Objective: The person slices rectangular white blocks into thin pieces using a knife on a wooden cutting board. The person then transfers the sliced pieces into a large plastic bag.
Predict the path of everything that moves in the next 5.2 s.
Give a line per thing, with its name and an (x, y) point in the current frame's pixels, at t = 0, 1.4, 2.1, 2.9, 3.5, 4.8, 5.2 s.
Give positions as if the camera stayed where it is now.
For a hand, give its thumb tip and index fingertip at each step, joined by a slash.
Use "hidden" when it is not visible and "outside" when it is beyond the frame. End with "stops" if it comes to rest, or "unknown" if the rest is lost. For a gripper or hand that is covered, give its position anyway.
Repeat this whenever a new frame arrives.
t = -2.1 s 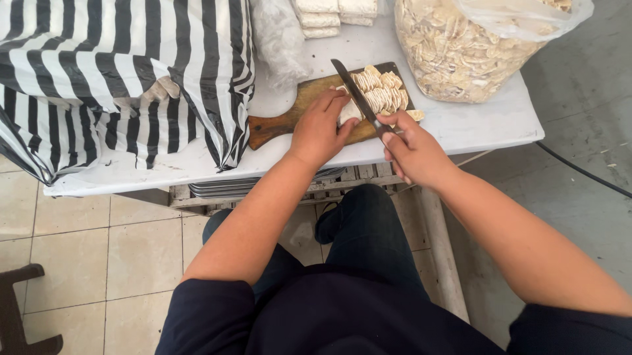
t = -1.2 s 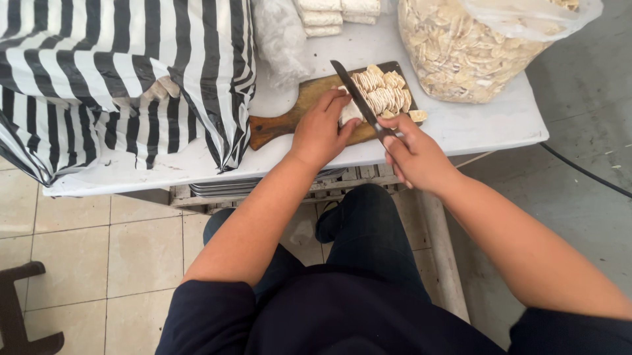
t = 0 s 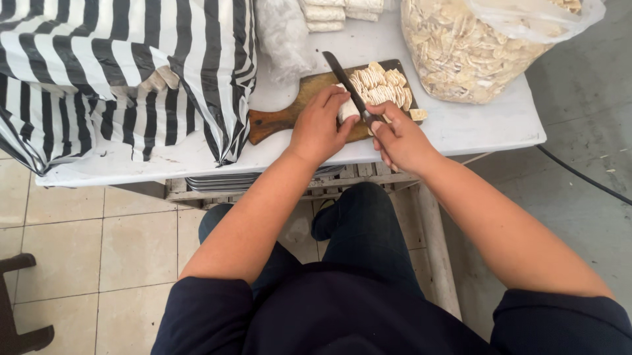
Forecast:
knife with brown wooden handle: (357, 101) (360, 113) (362, 114) (361, 114) (355, 101) (361, 118) (352, 109)
right hand: (373, 124)/(365, 110) (378, 146)/(371, 130) (382, 145)/(379, 129) (382, 145)/(378, 131) (372, 128)/(369, 116) (385, 151)/(379, 136) (371, 141)/(366, 127)

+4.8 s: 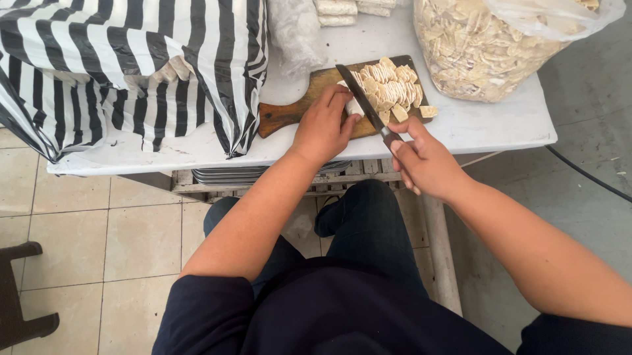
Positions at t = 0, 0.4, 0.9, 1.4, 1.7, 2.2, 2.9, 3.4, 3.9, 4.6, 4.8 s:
knife with brown wooden handle: (370, 112) (362, 103) (371, 113) (361, 106) (364, 98) (370, 115) (365, 103) (368, 115) (357, 103) (364, 106) (366, 104)
left hand: (356, 118)/(350, 97) (357, 118)/(351, 98) (357, 118)/(350, 101) (357, 119)/(349, 100) (357, 119)/(349, 101) (357, 119)/(348, 102) (356, 119)/(347, 104) (356, 120)/(346, 105) (356, 120)/(348, 105) (347, 120)/(345, 101) (332, 118)/(335, 102)
right hand: (394, 147)/(387, 131) (379, 136)/(375, 122) (396, 148)/(388, 133) (377, 137)/(373, 123) (387, 130)/(381, 115) (395, 149)/(386, 134) (389, 135)/(382, 121) (393, 151)/(385, 134) (374, 131)/(369, 119) (383, 128)/(377, 116) (387, 130)/(381, 116)

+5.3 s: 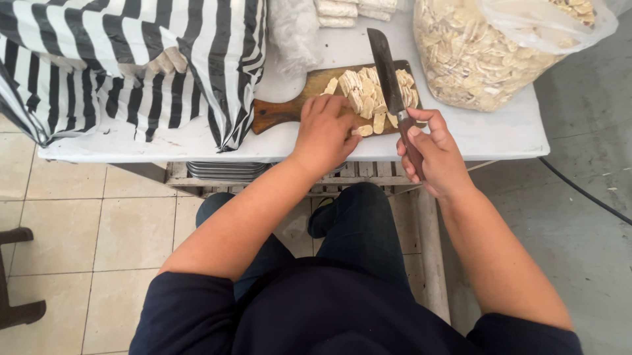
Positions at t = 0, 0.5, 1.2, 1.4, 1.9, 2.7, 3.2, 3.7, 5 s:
knife with brown wooden handle: (397, 102) (394, 114) (358, 120) (356, 122) (363, 114) (356, 117) (351, 110) (357, 125) (365, 136)
white rectangular block: hidden hidden hidden hidden (335, 89) (335, 89) hidden hidden (340, 105)
left hand: (359, 138)/(354, 129) (341, 97)/(339, 78) (336, 95)/(334, 87) (335, 102)/(337, 97) (335, 101)/(334, 101) (334, 100)/(333, 103) (334, 101)/(333, 103) (334, 100)/(334, 102) (342, 114)/(339, 101)
right hand: (413, 129)/(409, 114) (408, 145)/(405, 128) (369, 145)/(367, 131) (371, 147)/(367, 132) (376, 144)/(374, 129) (370, 147)/(368, 132) (363, 139)/(362, 124) (369, 156)/(367, 140) (381, 165)/(376, 149)

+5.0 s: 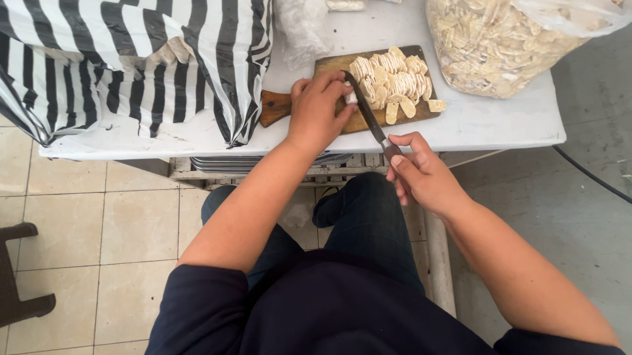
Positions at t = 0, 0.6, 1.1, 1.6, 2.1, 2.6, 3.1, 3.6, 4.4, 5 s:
knife with brown wooden handle: (376, 128) (377, 131) (365, 117) (383, 145) (381, 138) (366, 119) (392, 141) (375, 127) (387, 145) (369, 128)
right hand: (393, 159)/(387, 142) (397, 167)/(387, 137) (382, 148)/(371, 125) (401, 177)/(390, 152) (402, 174)/(391, 146) (384, 147)/(371, 124) (417, 178)/(403, 152) (397, 158)/(384, 134) (411, 180)/(397, 153) (390, 158)/(377, 135)

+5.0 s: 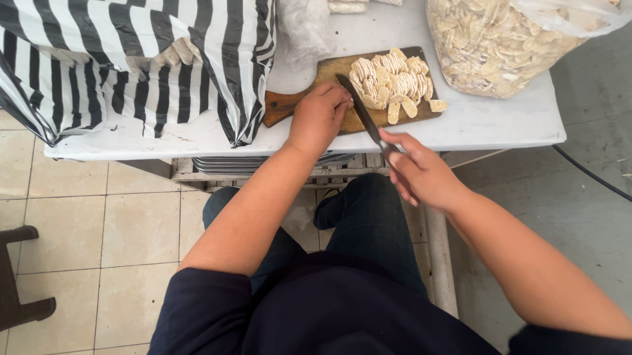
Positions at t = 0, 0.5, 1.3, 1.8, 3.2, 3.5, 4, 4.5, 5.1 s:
knife with brown wooden handle: (372, 129) (391, 149) (387, 150) (388, 150) (435, 135) (447, 137) (468, 140) outside outside
wooden cutting board: (358, 94) (358, 94) (358, 94) (358, 94) (358, 94) (356, 92) (365, 94) (398, 63) outside
pile of thin beige slices: (391, 81) (391, 81) (391, 81) (391, 81) (391, 81) (391, 81) (402, 82) (463, 32) outside
left hand: (348, 102)/(346, 100) (347, 104)/(347, 102) (347, 103)/(343, 102) (345, 105)/(344, 103) (334, 108)/(335, 93) (305, 117)/(303, 81) (319, 129)/(314, 84) (325, 108)/(321, 49) outside
right hand: (393, 158)/(380, 135) (416, 183)/(403, 157) (411, 179)/(396, 157) (412, 181)/(397, 155) (438, 170)/(439, 143) (452, 171)/(452, 143) (473, 174)/(474, 144) outside outside

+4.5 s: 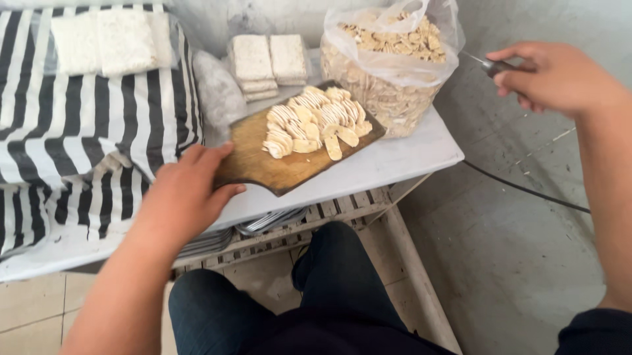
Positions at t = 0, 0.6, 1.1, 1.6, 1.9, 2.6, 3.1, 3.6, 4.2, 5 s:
knife with brown wooden handle: (484, 63) outside outside (465, 10) (417, 31) (429, 37) (445, 33) (408, 52) (435, 52) (415, 58)
wooden cutting board: (286, 145) (367, 32) (373, 18) (385, 26) (381, 30) (361, 19) (307, 27) (299, 150) (296, 152) (321, 144)
pile of thin beige slices: (316, 120) (408, 6) (406, 2) (420, 9) (424, 6) (442, 12) (404, 22) stops
left hand: (241, 189)/(228, 144) (314, 59)/(306, 18) (330, 41)/(319, 9) (345, 44)/(334, 18) (345, 44)/(333, 23) (321, 39)/(308, 12) (258, 65)/(242, 24) (258, 189)/(248, 153) (257, 187)/(252, 155) (339, 88)/(343, 65)
right hand: (499, 79)/(487, 57) outside (484, 3)/outside (490, 20)/(474, 14) (449, 34)/(428, 32) (451, 41)/(437, 39) (459, 42)/(453, 36) (421, 66)/(415, 56) (444, 60)/(439, 53) (430, 72)/(424, 61)

